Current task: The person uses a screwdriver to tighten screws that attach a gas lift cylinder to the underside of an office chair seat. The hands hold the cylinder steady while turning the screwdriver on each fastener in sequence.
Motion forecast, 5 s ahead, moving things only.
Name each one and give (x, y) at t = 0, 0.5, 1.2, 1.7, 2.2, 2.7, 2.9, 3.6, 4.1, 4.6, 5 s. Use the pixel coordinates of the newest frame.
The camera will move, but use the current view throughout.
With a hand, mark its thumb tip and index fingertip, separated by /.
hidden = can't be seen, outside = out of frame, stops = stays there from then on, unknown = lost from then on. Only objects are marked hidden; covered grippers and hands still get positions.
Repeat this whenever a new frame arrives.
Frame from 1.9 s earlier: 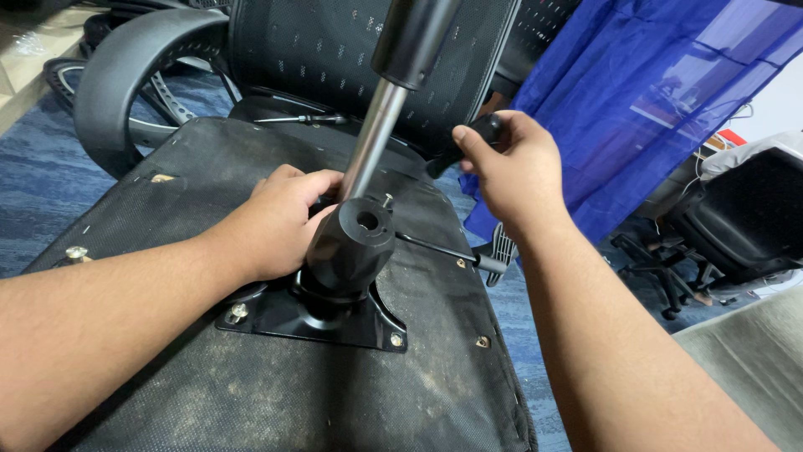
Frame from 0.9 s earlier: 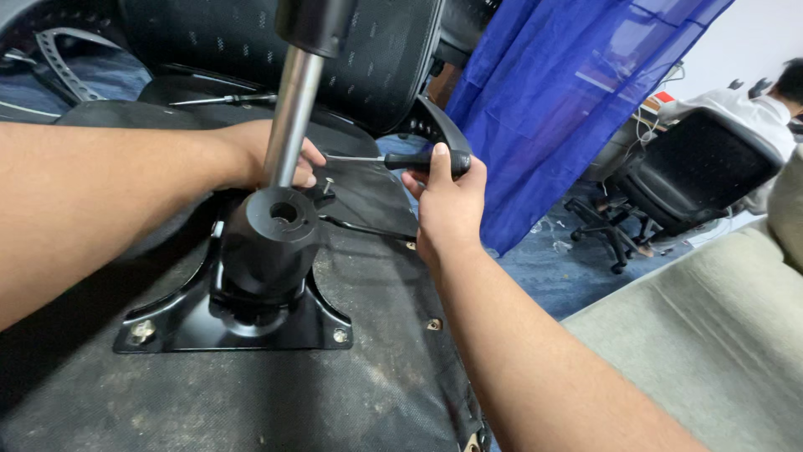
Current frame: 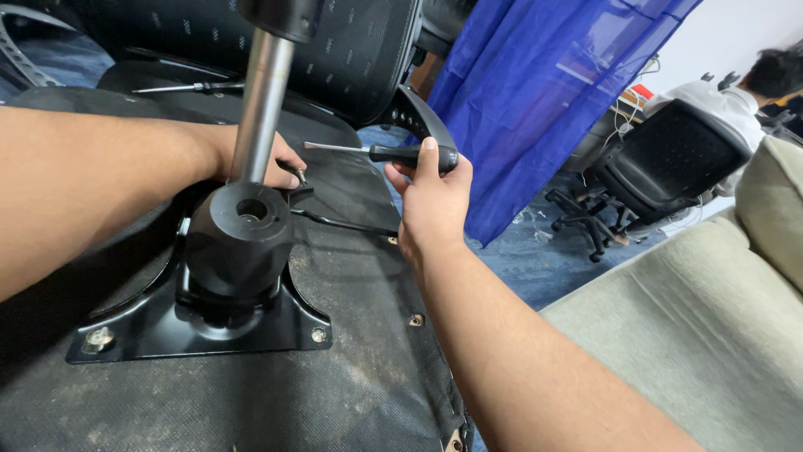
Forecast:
black-handled screwdriver: (386, 153) (382, 155) (391, 161) (395, 152) (382, 143) (359, 118) (362, 109) (365, 110) (368, 115) (372, 135) (377, 136)
left hand: (298, 187)/(306, 168) (305, 184)/(303, 175) (304, 185)/(301, 176) (304, 185)/(305, 176) (307, 185)/(305, 175) (307, 186)/(306, 177) (308, 182)/(308, 174) (308, 183)/(312, 176) (305, 184)/(312, 180) (300, 186)/(312, 186) (301, 188)/(312, 188)
right hand: (431, 141)/(429, 145) (430, 142)/(425, 147) (438, 142)/(442, 145) (431, 130)/(447, 115) (406, 120)/(424, 98) (356, 88)/(391, 48) (370, 69)/(388, 38) (392, 64)/(397, 37) (388, 86)/(406, 44) (383, 114)/(418, 81) (405, 110)/(411, 70)

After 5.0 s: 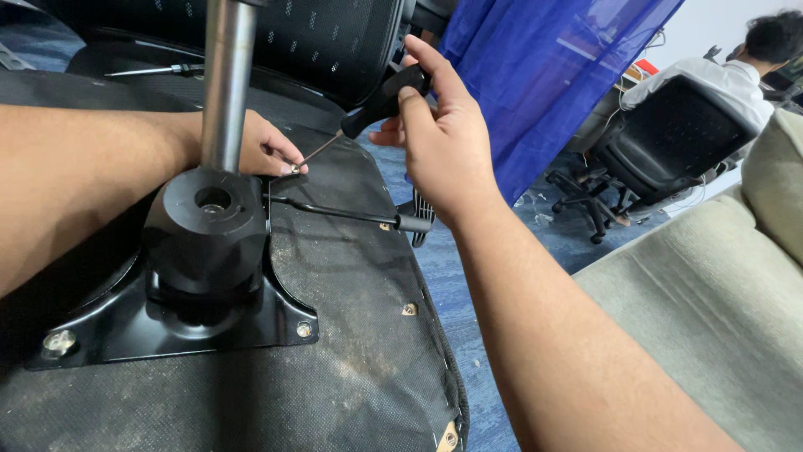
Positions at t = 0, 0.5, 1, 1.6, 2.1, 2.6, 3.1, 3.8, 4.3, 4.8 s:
black-handled screwdriver: (364, 116) (360, 107) (359, 114) (357, 104) (358, 100) (354, 108) (363, 117) (364, 121) (359, 110) (352, 104)
right hand: (393, 87)/(400, 42) (393, 77)/(395, 41) (377, 91)/(400, 72) (374, 54)/(383, 41) (381, 51)/(389, 37) (399, 80)/(395, 56) (404, 95)/(404, 70) (407, 90)/(408, 70) (390, 73)/(387, 51) (374, 68)/(379, 48)

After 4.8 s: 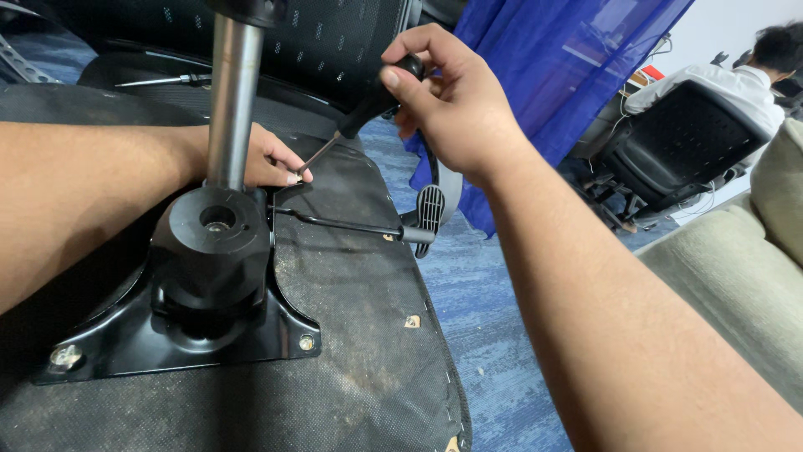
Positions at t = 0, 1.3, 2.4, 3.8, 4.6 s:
black-handled screwdriver: (360, 116) (343, 122) (452, 182) (251, 371) (217, 362)
silver screw: (299, 176) (280, 200) (275, 232) stops
left hand: (294, 184)/(306, 182) (222, 167)/(242, 172) (141, 222)/(145, 210) (58, 404)/(65, 373) (72, 394)/(56, 374)
right hand: (383, 79)/(388, 59) (344, 74)/(378, 83) (512, 159)/(544, 126) (350, 355)/(382, 252) (296, 321)/(351, 256)

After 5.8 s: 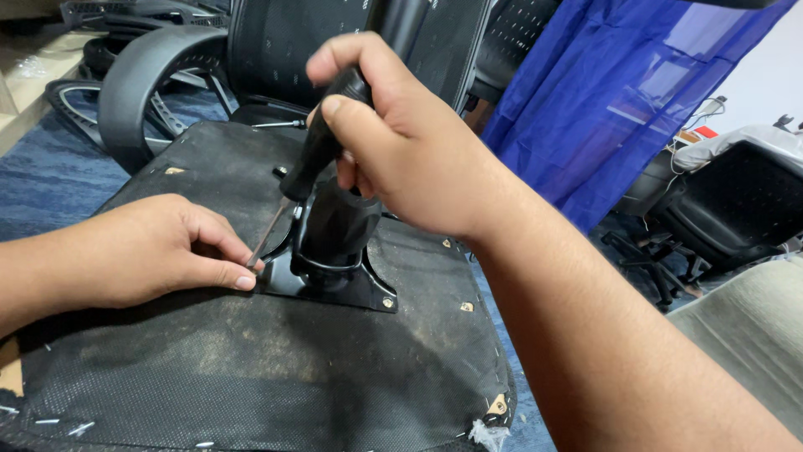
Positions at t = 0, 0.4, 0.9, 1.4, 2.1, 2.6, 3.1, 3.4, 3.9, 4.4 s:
black-handled screwdriver: (305, 173) (311, 182) (324, 192) (329, 196) (328, 194) (328, 193) (311, 191) (330, 195) (313, 185) (309, 187)
left hand: (256, 287)/(258, 275) (254, 291)/(250, 276) (252, 289)/(250, 279) (252, 289)/(252, 279) (252, 287)/(254, 278) (243, 254)/(262, 255) (215, 229)/(257, 227) (221, 244)/(255, 240) (225, 226)/(260, 231) (233, 231)/(257, 237)
right hand: (333, 106)/(323, 85) (306, 119)/(329, 111) (367, 150)/(351, 123) (374, 160)/(359, 136) (363, 163)/(345, 144) (329, 138)/(358, 141) (317, 128)/(348, 138) (350, 155)/(358, 146) (309, 137)/(335, 131) (306, 121)/(338, 132)

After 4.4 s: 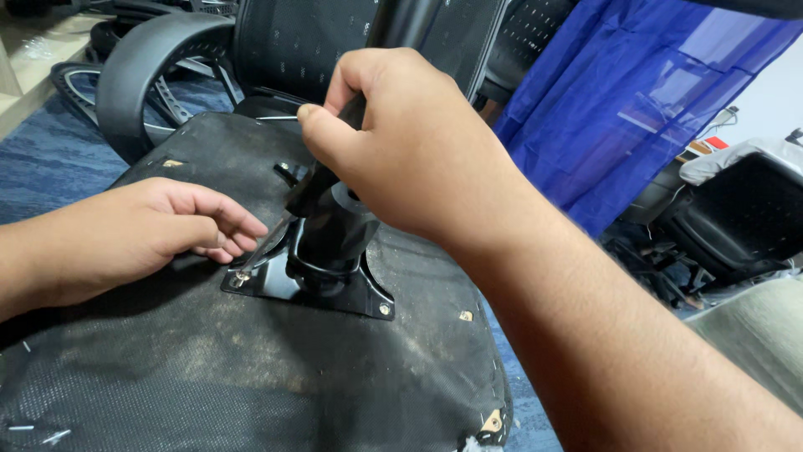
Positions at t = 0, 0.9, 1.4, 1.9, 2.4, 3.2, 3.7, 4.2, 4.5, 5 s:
black-handled screwdriver: (310, 188) (333, 189) (319, 198) (279, 213) (313, 195) (371, 143) (181, 149) (173, 143) (133, 122) (86, 90)
silver screw: hidden hidden hidden hidden hidden (97, 220) (111, 224) (110, 220) (108, 219) (61, 215)
left hand: (230, 227)/(255, 234) (210, 206)/(250, 214) (204, 177)/(242, 200) (210, 185)/(241, 205) (222, 206)/(246, 218) (85, 200)/(104, 181) (111, 239)/(107, 235) (112, 238)/(104, 237) (106, 237)/(104, 236) (57, 139)/(58, 29)
right hand: (309, 118)/(343, 131) (375, 64)/(388, 143) (381, 43)/(397, 129) (311, 30)/(323, 128) (358, 30)/(367, 106) (432, 116)/(447, 94) (225, 134)/(240, 65) (206, 127)/(218, 62) (148, 95)/(153, 23) (34, 19)/outside

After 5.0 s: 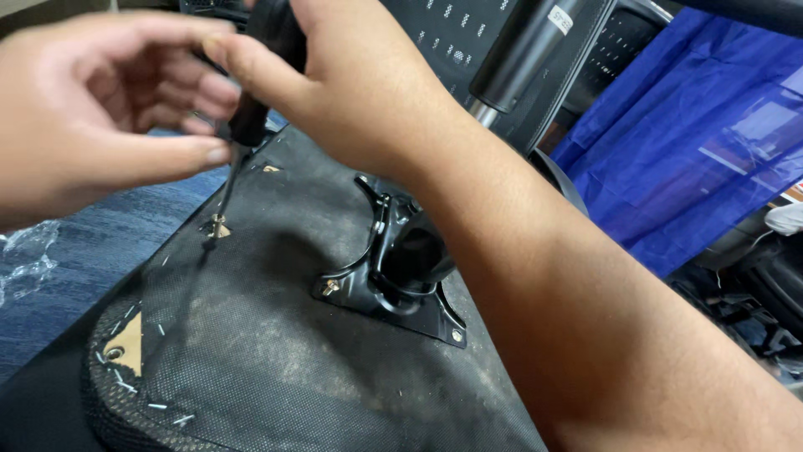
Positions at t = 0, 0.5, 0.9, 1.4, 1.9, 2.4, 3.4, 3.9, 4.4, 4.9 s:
black-handled screwdriver: (251, 116) (251, 117) (248, 112) (241, 100) (220, 91) (228, 91) (218, 94) stops
left hand: (215, 154)/(229, 60) (288, 67)/(251, 60) (281, 65)/(269, 21) (294, 3)/outside outside outside (261, 10)/outside (277, 21)/outside (263, 20)/outside (268, 10)/outside
right hand: (230, 57)/(254, 21) outside (258, 5)/outside (443, 222)/(450, 182) (526, 373)/(511, 334) (514, 383)/(500, 347) (490, 408)/(491, 365) (490, 411)/(491, 367) (491, 408)/(491, 364) (488, 399)/(487, 358)

